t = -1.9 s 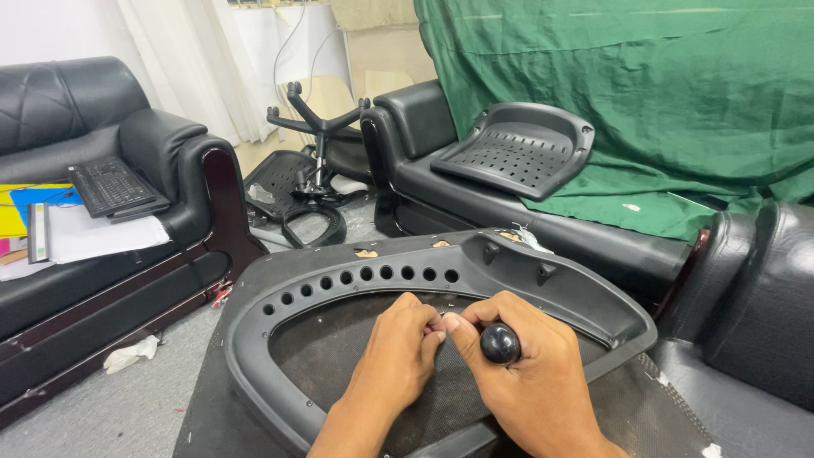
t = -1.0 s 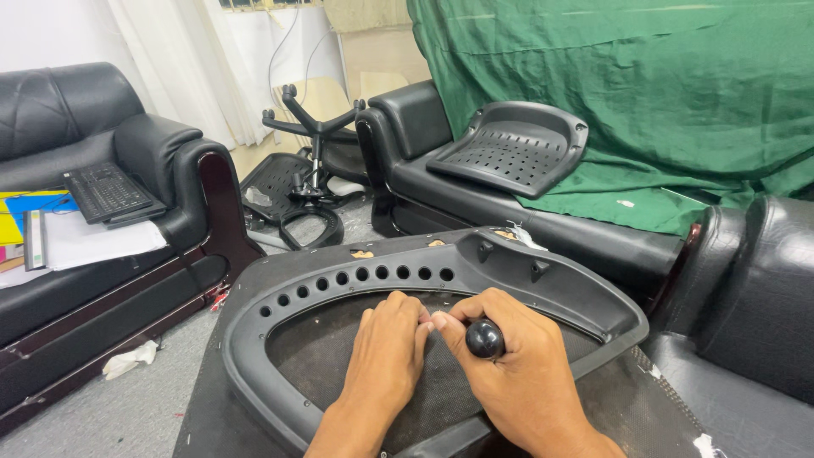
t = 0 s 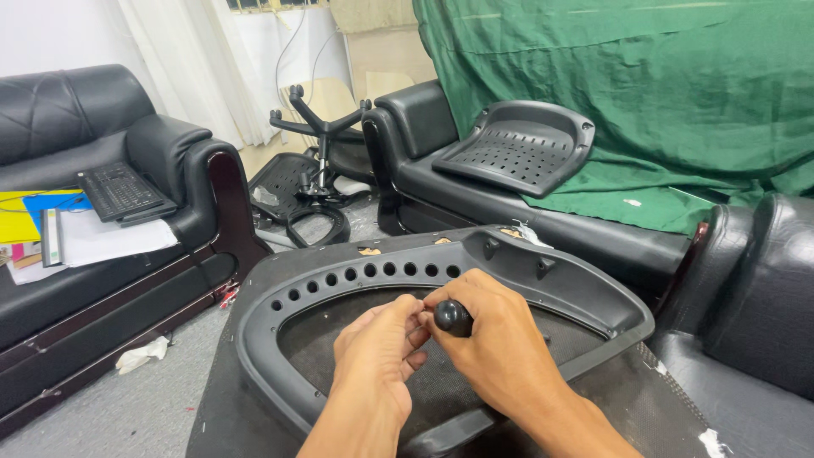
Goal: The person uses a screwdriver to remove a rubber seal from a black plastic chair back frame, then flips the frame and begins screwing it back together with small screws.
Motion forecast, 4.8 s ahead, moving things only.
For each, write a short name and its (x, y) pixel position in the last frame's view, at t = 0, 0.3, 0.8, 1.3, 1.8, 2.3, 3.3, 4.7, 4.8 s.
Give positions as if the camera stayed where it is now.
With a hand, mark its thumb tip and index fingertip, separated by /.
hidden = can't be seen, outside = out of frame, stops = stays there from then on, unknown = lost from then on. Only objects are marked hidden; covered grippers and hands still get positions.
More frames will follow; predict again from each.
black-handled screwdriver: (452, 318) (454, 320) (451, 322) (437, 333) (383, 338) (340, 363) stops
left hand: (414, 302)/(414, 306) (414, 305)/(414, 311) (386, 304)/(383, 317) (358, 349)/(328, 380) (338, 318)/(325, 331) (330, 310)/(324, 322) stops
right hand: (437, 320)/(433, 303) (438, 324)/(432, 307) (422, 326)/(425, 317) (409, 345)/(412, 335) (368, 367)/(371, 358) (328, 399)/(339, 385) (333, 395)/(342, 385) (334, 392)/(350, 381) (336, 392)/(351, 381)

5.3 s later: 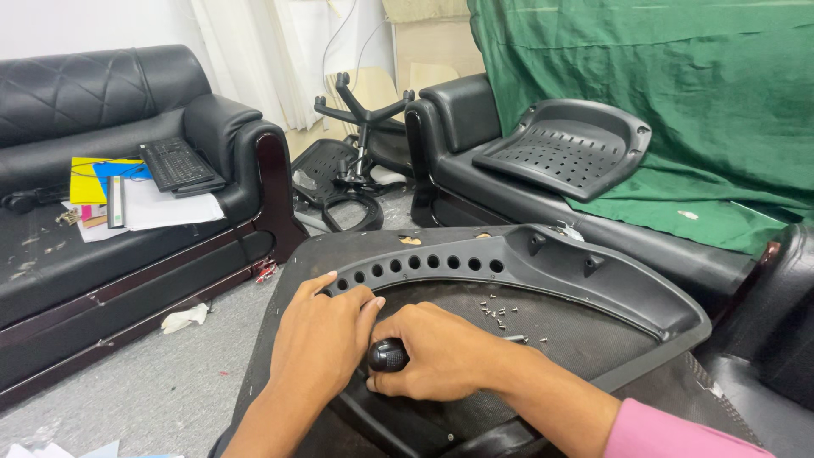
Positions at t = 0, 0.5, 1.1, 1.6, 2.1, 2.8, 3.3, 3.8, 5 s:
black-handled screwdriver: (387, 356) (388, 355) (390, 354) (393, 352) (446, 228) (460, 284) (561, 250) (589, 268) (458, 298)
left hand: (379, 299)/(369, 309) (380, 299)/(370, 312) (381, 301)/(371, 311) (347, 363)/(363, 372) (357, 370)/(366, 370) (369, 370)/(367, 362) (434, 324)/(433, 316) (462, 322)/(459, 314) (362, 381)/(366, 380)
right hand: (376, 389)/(393, 377) (377, 390)/(389, 378) (378, 389)/(391, 380) (377, 390)/(385, 369) (417, 245)/(428, 209) (485, 229)/(486, 222) (612, 196)/(602, 211) (653, 222)/(634, 237) (493, 244)/(482, 237)

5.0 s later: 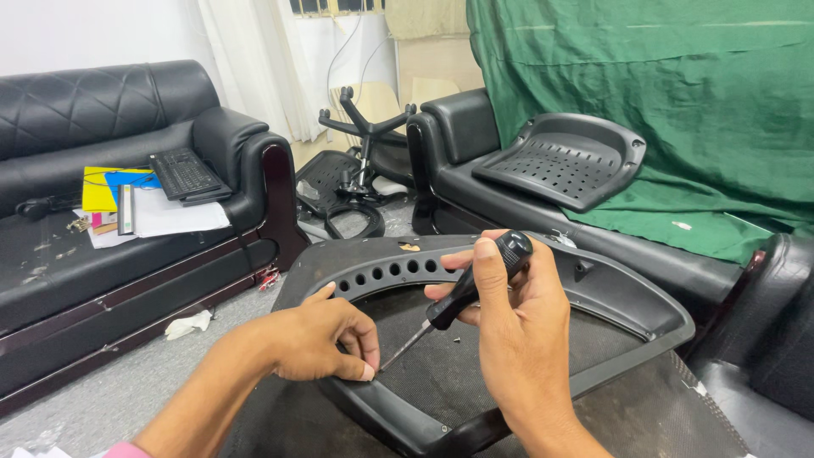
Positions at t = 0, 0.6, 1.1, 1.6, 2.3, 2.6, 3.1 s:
black-handled screwdriver: (458, 296) (459, 298) (459, 299) (459, 300) (435, 303) (427, 299) (414, 300)
right hand: (490, 245)/(481, 239) (491, 244)/(479, 240) (489, 247)/(480, 236) (491, 246)/(480, 242) (449, 267)/(452, 244) (423, 270)/(439, 237) (425, 291)/(428, 208)

